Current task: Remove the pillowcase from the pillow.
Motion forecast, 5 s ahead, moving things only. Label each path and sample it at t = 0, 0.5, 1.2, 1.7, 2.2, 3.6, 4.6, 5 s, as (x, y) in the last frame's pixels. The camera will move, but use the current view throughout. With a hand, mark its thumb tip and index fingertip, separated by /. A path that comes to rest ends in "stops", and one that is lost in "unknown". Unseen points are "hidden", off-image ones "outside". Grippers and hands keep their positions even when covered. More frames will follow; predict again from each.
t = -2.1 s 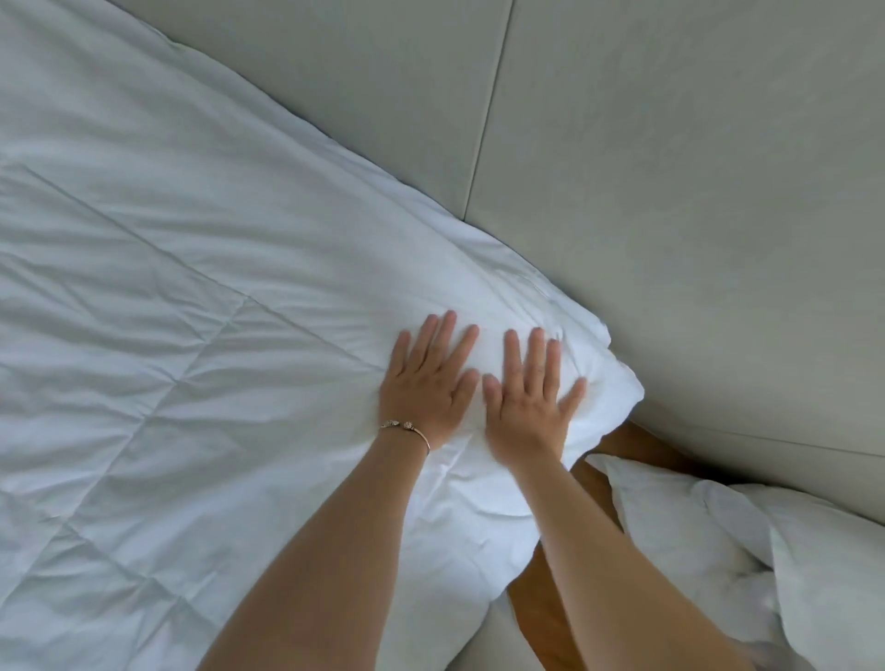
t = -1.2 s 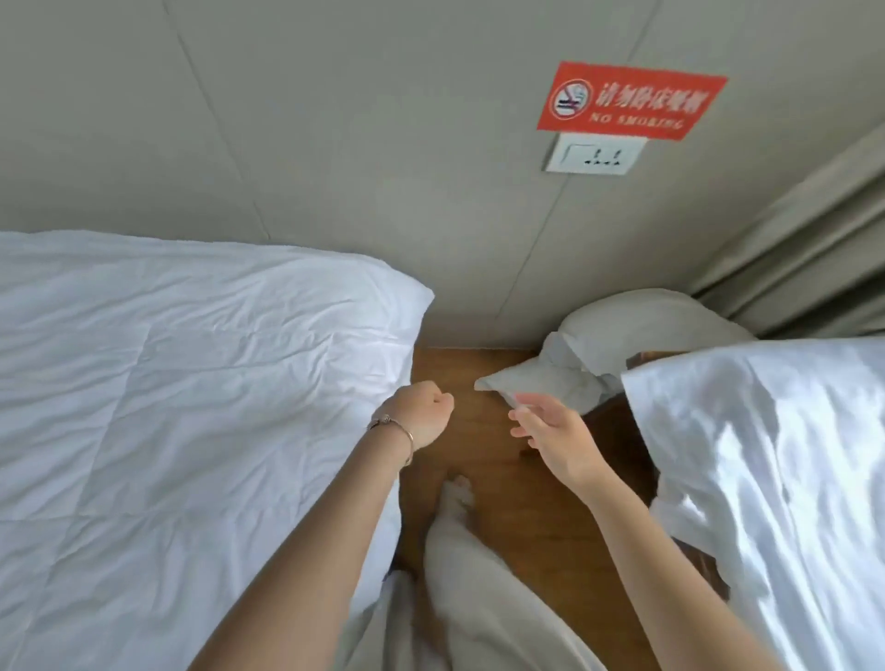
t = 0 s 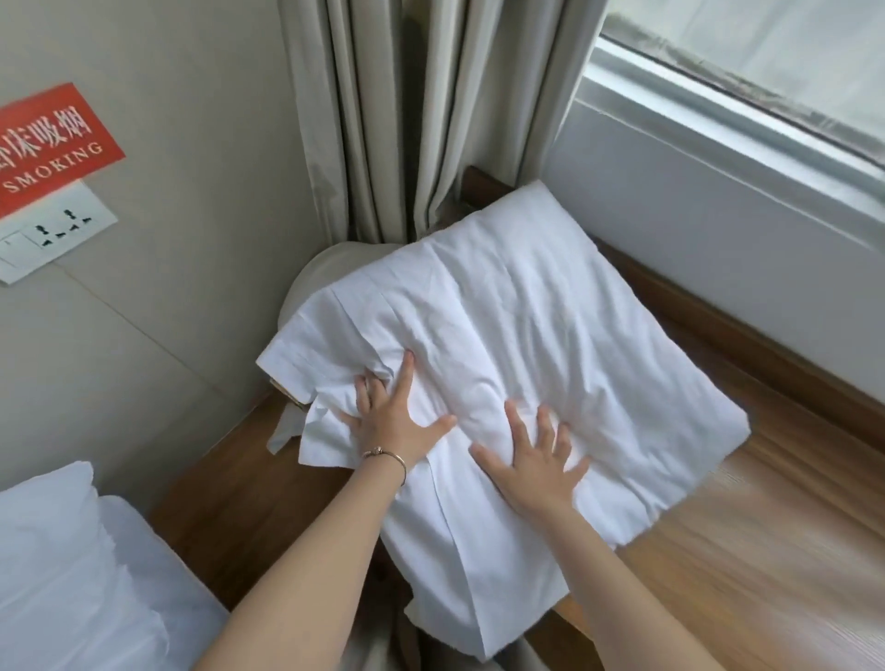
white bed sheet: (505, 387) (499, 414) (586, 453) outside outside hidden hidden hidden
left hand: (456, 414)/(405, 349) (448, 412)/(351, 395) (538, 431)/(469, 392) outside/(587, 644) outside unknown
right hand: (474, 447)/(507, 405) (587, 369)/(654, 324) (599, 440)/(624, 354) outside/(785, 580) outside unknown

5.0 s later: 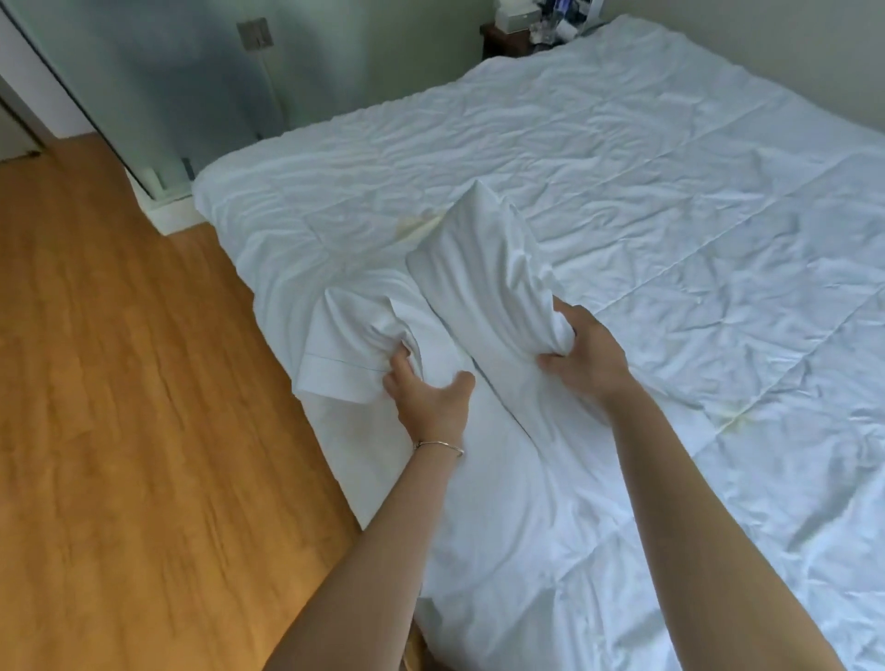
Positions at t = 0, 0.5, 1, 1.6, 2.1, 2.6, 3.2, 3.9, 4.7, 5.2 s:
white bed sheet: (491, 387) (448, 258) (453, 293) (446, 282) (431, 255) (442, 235) (489, 307) (446, 275) (494, 331) (546, 415)
left hand: (467, 373)/(416, 343) (426, 265)/(397, 246) (408, 323)/(407, 268) (388, 261)/(392, 228) (391, 223)/(405, 219) (455, 295)/(481, 278) (542, 352)/(524, 346) (404, 188)/(398, 156) (591, 404)/(606, 364) (575, 516)/(590, 459)
right hand: (540, 356)/(547, 294) (498, 245)/(505, 208) (458, 328)/(483, 308) (390, 312)/(408, 299) (405, 271)/(426, 267) (469, 243)/(527, 254) (531, 384)/(578, 348) (482, 315)/(514, 274) (605, 421)/(645, 368) (672, 598)/(708, 572)

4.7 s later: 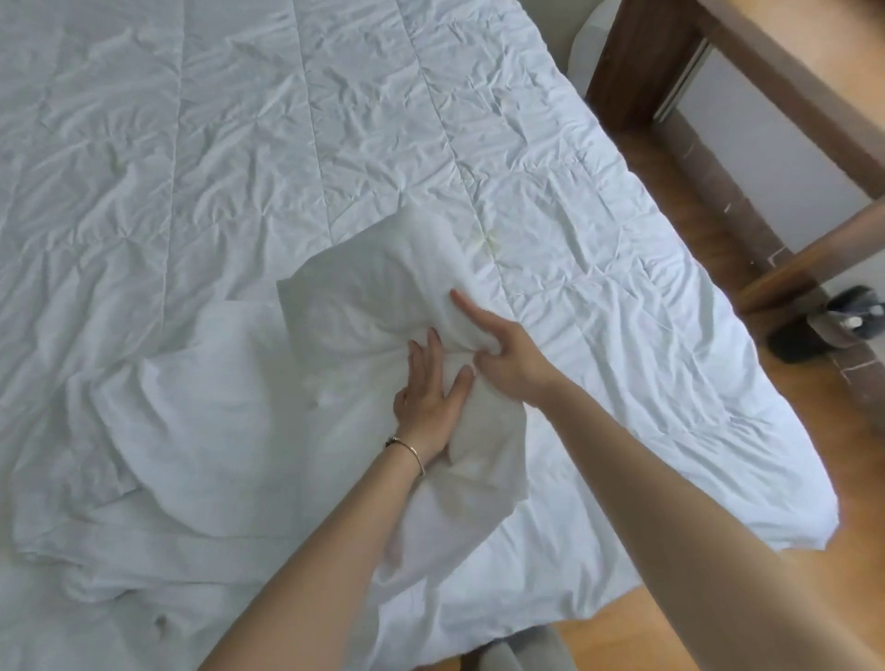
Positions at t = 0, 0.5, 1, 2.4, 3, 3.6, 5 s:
white bed sheet: (332, 429) (437, 404) (439, 406) (286, 422) (321, 417) (83, 520) outside
left hand: (465, 364)/(430, 326) (532, 421)/(488, 380) (527, 486)/(498, 435) (203, 501)/(220, 462) (159, 442)/(81, 442) outside outside
right hand: (490, 362)/(457, 296) (611, 377)/(596, 338) (620, 427)/(590, 391) (206, 428)/(274, 373) (249, 429)/(230, 363) (45, 435)/(51, 415) outside

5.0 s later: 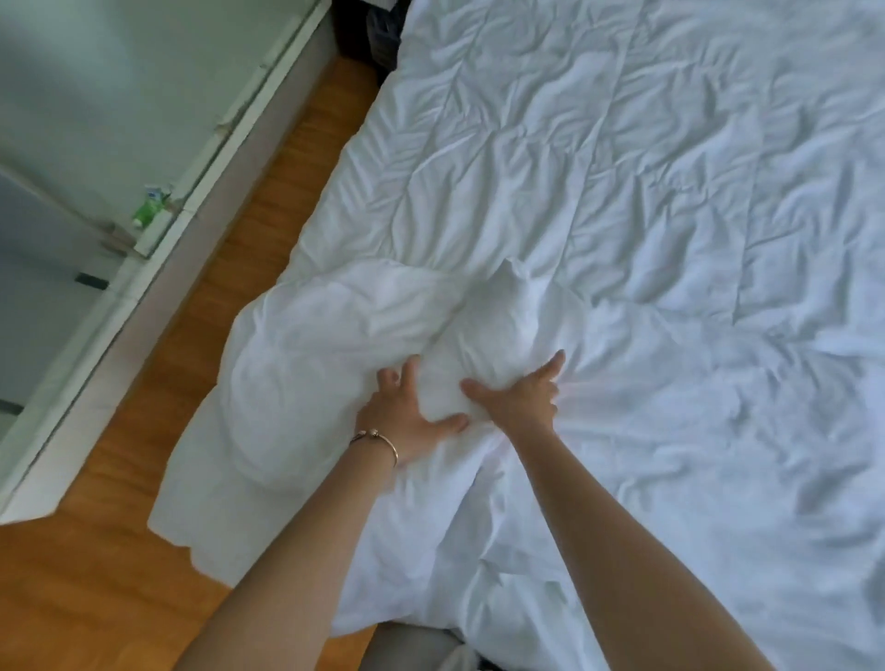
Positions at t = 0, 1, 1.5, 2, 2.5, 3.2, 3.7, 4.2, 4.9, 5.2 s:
white bed sheet: (567, 457) (841, 595) outside outside outside outside outside outside outside outside
left hand: (461, 415)/(418, 361) outside outside outside outside outside outside outside outside outside
right hand: (464, 383)/(555, 358) outside outside outside outside outside outside outside outside outside

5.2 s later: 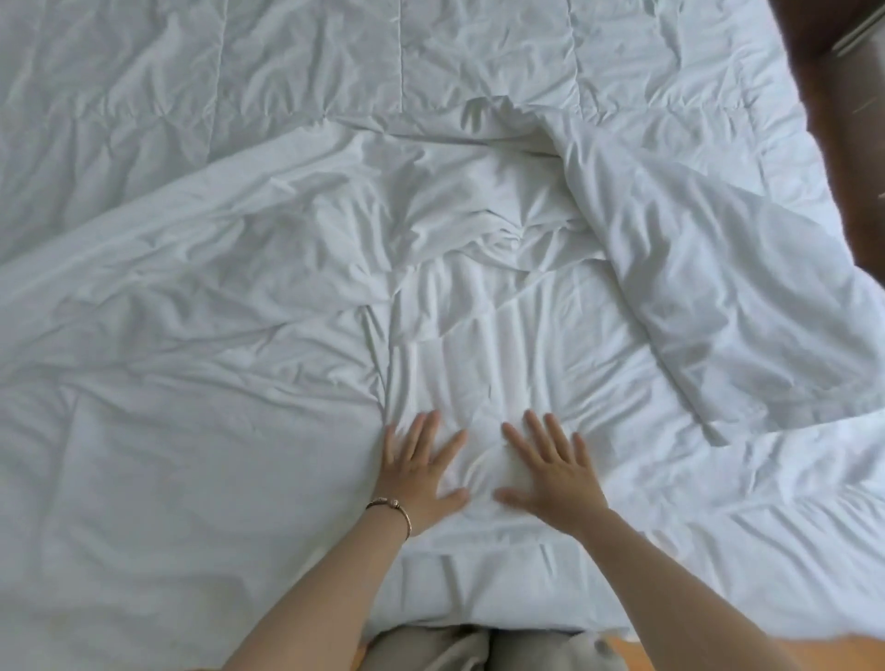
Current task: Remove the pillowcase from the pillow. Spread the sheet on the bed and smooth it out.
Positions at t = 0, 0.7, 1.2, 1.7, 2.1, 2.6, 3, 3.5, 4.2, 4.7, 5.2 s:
white bed sheet: (429, 318) (517, 343) (587, 338) (560, 358) (578, 371) (563, 460) (504, 437) (573, 403) (826, 406) outside (783, 324)
left hand: (469, 495)/(459, 433) (571, 516)/(593, 481) (591, 391)/(598, 372) (586, 489)/(605, 470) (641, 460)/(649, 459) (679, 479)/(651, 476) (537, 576)/(529, 584) (673, 475)/(593, 451) outside outside (869, 276)/(822, 279)
right hand: (496, 492)/(509, 422) (689, 493)/(681, 440) (792, 410)/(764, 387) (734, 480)/(706, 467) (726, 470)/(715, 441) (796, 502)/(760, 480) (761, 597)/(728, 570) (794, 541)/(764, 482) outside outside outside/(837, 227)

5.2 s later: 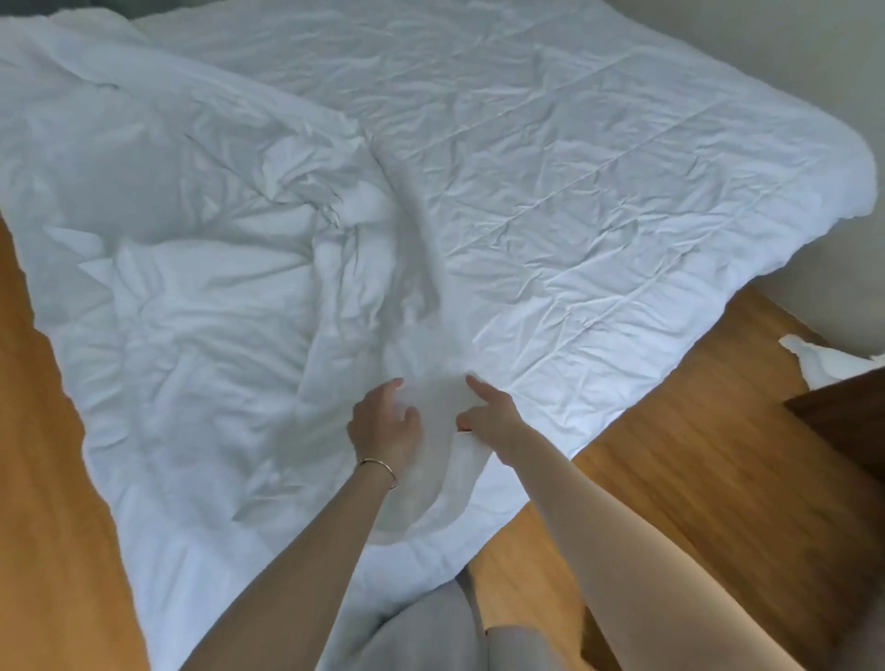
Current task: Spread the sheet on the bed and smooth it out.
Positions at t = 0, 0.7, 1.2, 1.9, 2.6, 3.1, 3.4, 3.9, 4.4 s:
white bed sheet: (263, 277) (379, 300) (349, 320) (285, 375) (211, 315) (153, 313) (174, 318) (228, 310) (263, 319)
left hand: (419, 404)/(405, 382) (450, 454)/(411, 418) (479, 511)/(466, 482) (242, 569)/(251, 560) (215, 564)/(248, 492) (227, 582)/(285, 557) (245, 627)/(298, 597) (260, 628)/(225, 635) (233, 594)/(294, 578)
right hand: (455, 426)/(461, 376) (562, 403)/(532, 368) (444, 418)/(440, 409) (264, 628)/(281, 569) (331, 642)/(326, 637) (309, 664)/(330, 665) (269, 642)/(271, 614) (263, 630)/(303, 617) outside

